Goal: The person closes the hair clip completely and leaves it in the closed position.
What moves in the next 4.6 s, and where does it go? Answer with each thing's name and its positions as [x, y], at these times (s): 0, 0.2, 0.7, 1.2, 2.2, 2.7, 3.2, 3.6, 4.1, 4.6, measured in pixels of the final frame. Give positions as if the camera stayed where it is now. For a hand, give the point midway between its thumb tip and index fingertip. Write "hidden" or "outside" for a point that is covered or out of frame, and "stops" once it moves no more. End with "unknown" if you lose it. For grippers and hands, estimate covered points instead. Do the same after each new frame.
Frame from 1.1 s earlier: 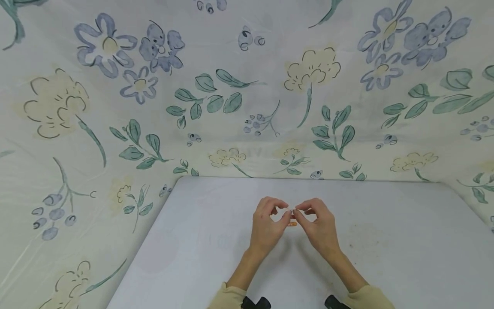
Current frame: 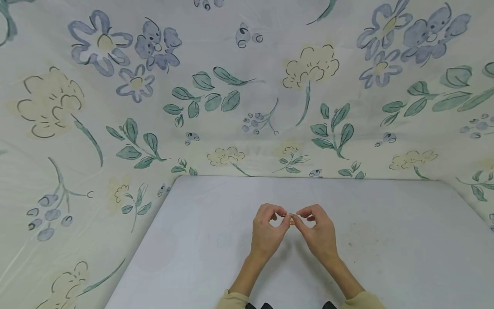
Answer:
small cream hair clip: [293, 215] [293, 215] [291, 215] [291, 215] [290, 212] [291, 215] [290, 223] [289, 229] stops
left hand: [274, 214] [275, 215] [274, 216] [274, 216] [273, 212] [274, 215] [273, 223] [272, 229] stops
right hand: [283, 215] [283, 215] [282, 216] [283, 217] [281, 211] [281, 216] [281, 223] [281, 230] stops

